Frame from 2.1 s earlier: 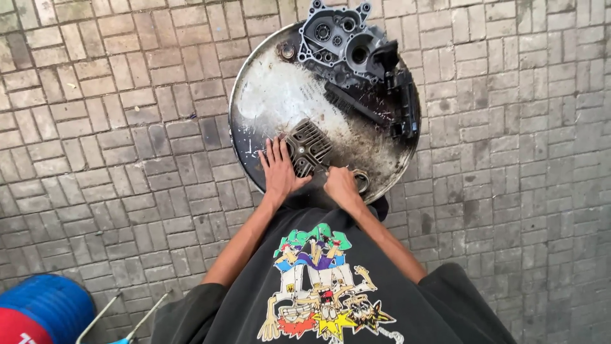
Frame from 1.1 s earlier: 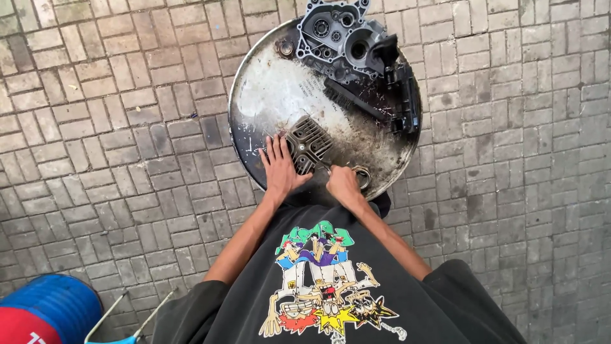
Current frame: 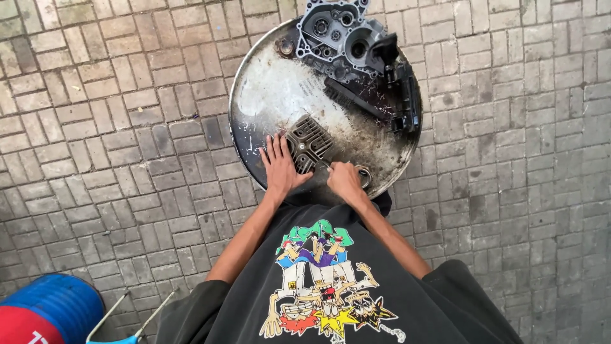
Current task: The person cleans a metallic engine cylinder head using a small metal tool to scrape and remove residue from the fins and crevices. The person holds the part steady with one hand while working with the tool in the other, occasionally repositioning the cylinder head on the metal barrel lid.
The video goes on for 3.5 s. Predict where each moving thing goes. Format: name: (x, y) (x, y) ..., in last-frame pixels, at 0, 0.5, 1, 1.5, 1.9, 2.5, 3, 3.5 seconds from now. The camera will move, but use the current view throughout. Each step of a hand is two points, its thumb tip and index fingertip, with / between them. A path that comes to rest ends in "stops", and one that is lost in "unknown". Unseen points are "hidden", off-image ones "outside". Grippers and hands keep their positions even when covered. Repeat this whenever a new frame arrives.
small thin metal scraping tool: (325, 163) (324, 163) (325, 164) (331, 164) (343, 158) (331, 160) (331, 162) (336, 155)
right hand: (327, 173)/(328, 174) (329, 170)/(329, 171) (329, 173)/(330, 174) (335, 174)/(336, 177) (342, 163)/(345, 166) (332, 165)/(334, 165) (331, 164)/(331, 166) (335, 157)/(339, 161)

